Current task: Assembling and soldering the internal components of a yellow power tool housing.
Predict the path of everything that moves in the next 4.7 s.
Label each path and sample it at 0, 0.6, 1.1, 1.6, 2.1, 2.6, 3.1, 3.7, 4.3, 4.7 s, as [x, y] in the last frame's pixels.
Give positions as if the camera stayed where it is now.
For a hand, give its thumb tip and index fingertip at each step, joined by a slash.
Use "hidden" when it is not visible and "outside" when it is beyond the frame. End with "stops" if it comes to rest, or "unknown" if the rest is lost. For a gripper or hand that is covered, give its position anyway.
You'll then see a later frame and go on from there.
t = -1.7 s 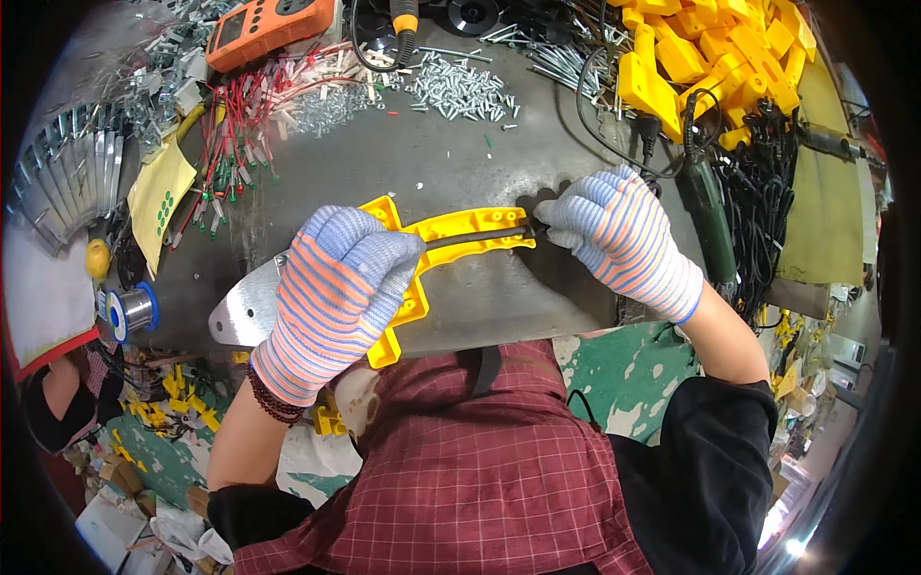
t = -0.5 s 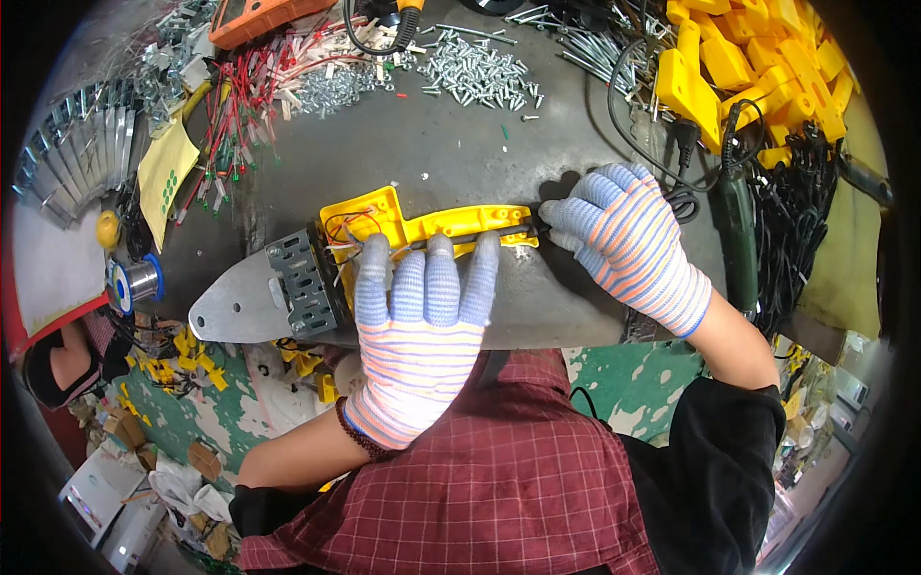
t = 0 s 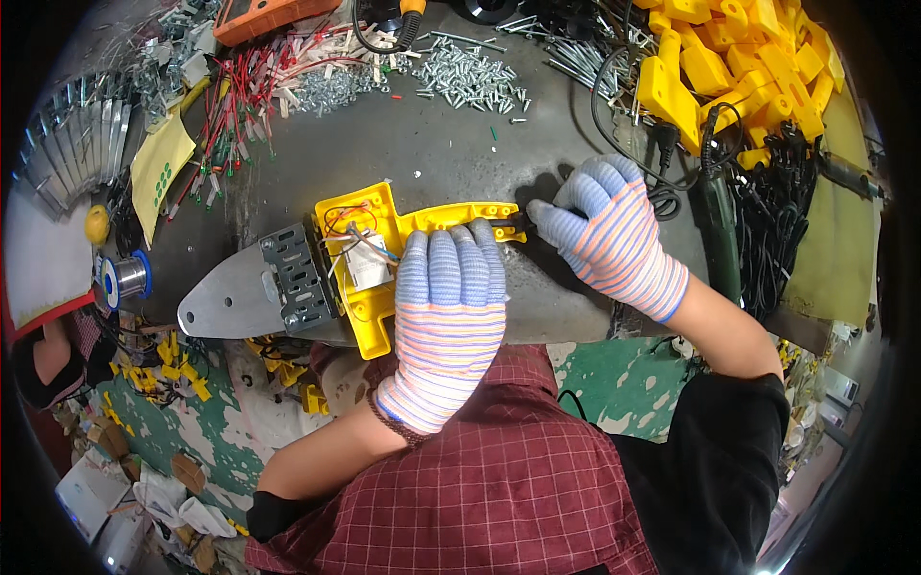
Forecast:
yellow tool body with metal plate: [357, 263] [374, 265] [388, 263] [388, 261] [396, 264] [386, 266] [393, 261] [349, 262] [357, 259] [363, 259]
black power cord: [662, 201] [629, 204] stops
left hand: [474, 276]/[476, 226] [495, 291]/[482, 247] [501, 283]/[484, 249] [507, 279]/[514, 235] [531, 286]/[541, 235] [505, 274]/[498, 235] [526, 271]/[511, 232] [478, 272]/[482, 230] [487, 274]/[497, 221] [487, 281]/[505, 223]
right hand: [558, 229]/[540, 213] [431, 211]/[422, 179] [430, 255]/[416, 205] [434, 205]/[420, 188] [407, 239]/[403, 217] [382, 184]/[376, 144] [407, 235]/[360, 208] [607, 91]/[611, 51] [667, 112]/[679, 46] [737, 61]/[734, 46]

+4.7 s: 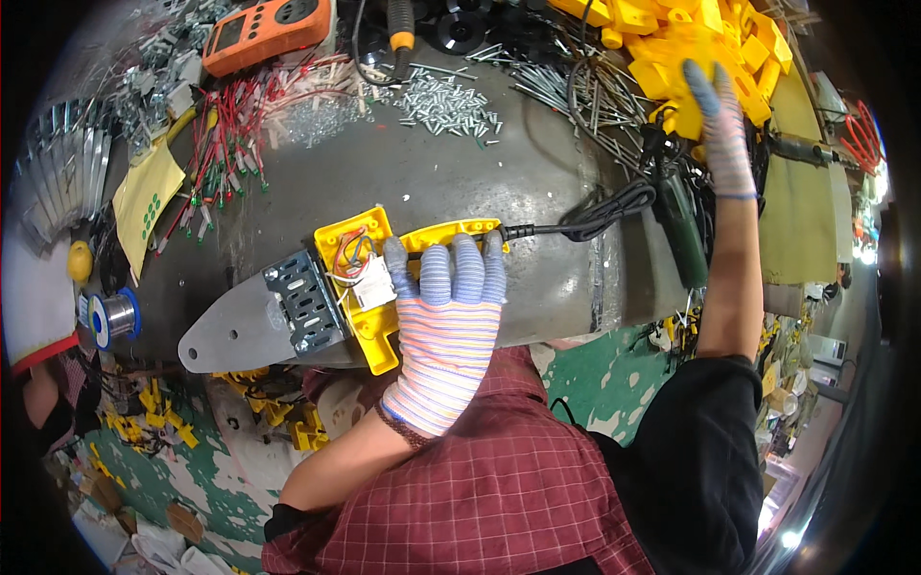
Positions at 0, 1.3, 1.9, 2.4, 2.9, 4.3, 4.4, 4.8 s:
yellow tool body with metal plate: [357, 282] [361, 290] [348, 292] [322, 280] [310, 268] [300, 281] [296, 281] [313, 291]
yellow housing cover half: [688, 72] [604, 177] [400, 266] [393, 263] [376, 244] [374, 250] [369, 251] [401, 252]
black power cord: [604, 213] [604, 213] [604, 213] [604, 213] hidden hidden hidden [630, 198]
left hand: [475, 292]/[487, 236] [481, 295]/[489, 243] [485, 338]/[474, 308] [361, 364]/[356, 358] [361, 334]/[369, 320] [383, 334]/[387, 345] [390, 346]/[385, 351] [474, 264]/[475, 206]
right hand: [686, 65]/[683, 50] [513, 170]/[518, 172] [440, 275]/[435, 213] [442, 272]/[423, 224] [439, 210]/[422, 193] [457, 199]/[433, 183] [461, 210]/[440, 191] [541, 235]/[531, 212]

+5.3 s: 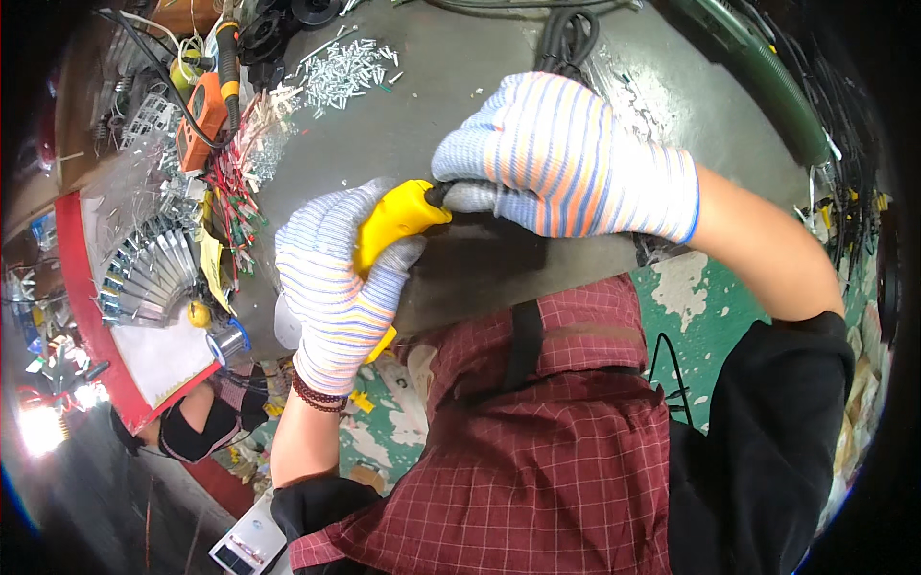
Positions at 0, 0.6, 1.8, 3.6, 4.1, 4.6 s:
yellow tool body with metal plate: [324, 280] [339, 298] [336, 293] [310, 286] [302, 285] [305, 293]
yellow housing cover half: [377, 237] [364, 236] [358, 230] [392, 240] [355, 239] [352, 232]
black power cord: [566, 46] hidden hidden [570, 54] [593, 48] [593, 48]
left hand: [418, 244]/[386, 191] [393, 230]/[364, 182] [384, 223]/[354, 172] [431, 259]/[415, 200] [425, 235]/[398, 179] [452, 216]/[421, 157]
right hand: [455, 203]/[457, 175] [411, 168]/[407, 137] [429, 167]/[425, 138] [509, 215]/[511, 203] [423, 183]/[414, 142] [339, 84]/[323, 57]

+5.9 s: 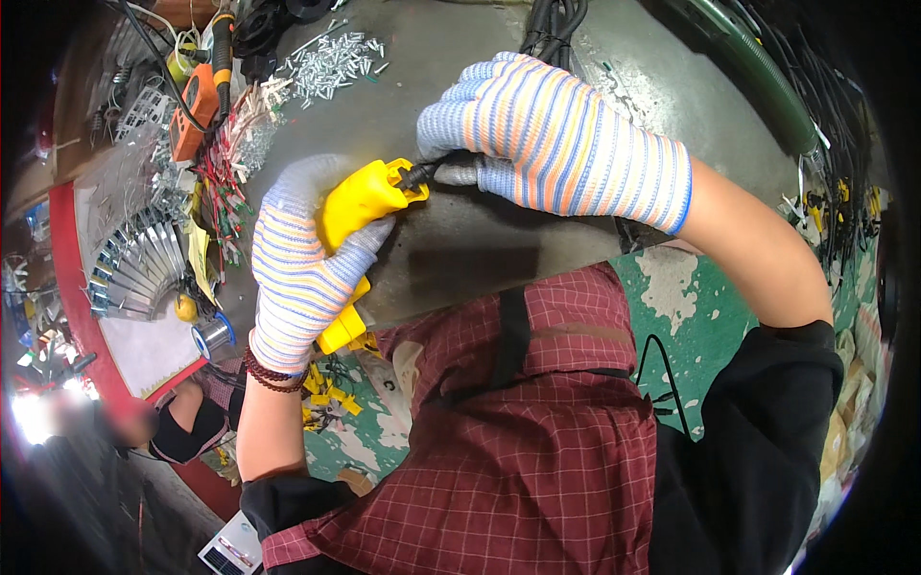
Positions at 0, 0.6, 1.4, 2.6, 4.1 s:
yellow tool body with metal plate: [319, 280] [316, 273] [330, 274] [281, 292] [317, 268]
yellow housing cover half: [343, 223] [358, 210] [369, 210] [325, 218] [229, 255]
black power cord: [551, 29] [556, 29] [555, 40] hidden [489, 27]
left hand: [382, 221]/[351, 175] [388, 213]/[368, 165] [395, 223]/[383, 161] [402, 193]/[378, 140] [357, 245]/[347, 226]
right hand: [445, 177]/[434, 146] [467, 147]/[446, 135] [464, 158]/[456, 147] [204, 129]/[222, 108] [434, 156]/[436, 127]

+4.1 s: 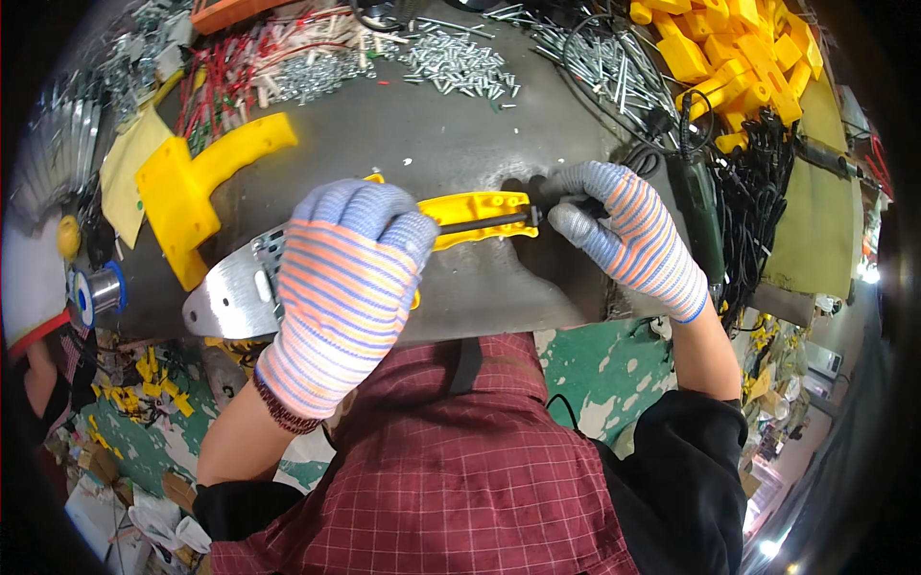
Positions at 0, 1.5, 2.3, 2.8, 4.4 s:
yellow tool body with metal plate: [353, 259] [355, 270] [357, 262] [374, 267] [407, 246]
left hand: [417, 253]/[427, 231] [481, 298]/[477, 242] [487, 276]/[490, 221] [508, 291]/[501, 242] [540, 269]/[533, 217]
right hand: [552, 216]/[549, 191] [548, 228]/[558, 215] [549, 222]/[557, 208] [448, 162]/[449, 144] [416, 260]/[380, 198]

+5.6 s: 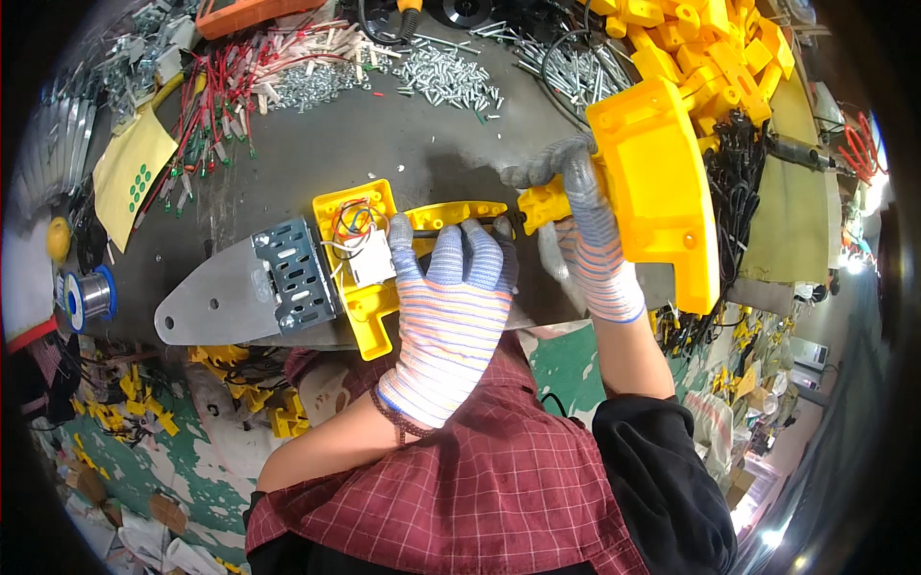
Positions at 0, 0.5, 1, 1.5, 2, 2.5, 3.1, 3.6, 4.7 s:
yellow tool body with metal plate: [353, 263] [350, 258] [324, 268] [287, 277] [302, 261] [301, 250] [300, 261] stops
yellow housing cover half: [640, 180] [546, 224] [399, 234] [370, 247] [376, 220] [377, 221] [373, 250] stops
left hand: [482, 280]/[494, 229] [506, 285]/[500, 231] [498, 357]/[493, 332] [369, 349]/[376, 342] [370, 319]/[391, 302] [377, 316]/[381, 304] [363, 334]/[336, 296] [416, 97]/[408, 90] [402, 106]/[407, 98]
right hand: [569, 160]/[555, 161] [467, 233]/[499, 163] [447, 251]/[438, 194] [432, 225]/[424, 194] [434, 184]/[416, 159] [470, 182]/[424, 153] [493, 110]/[491, 97] [511, 132]/[507, 123] [508, 134]/[499, 115]

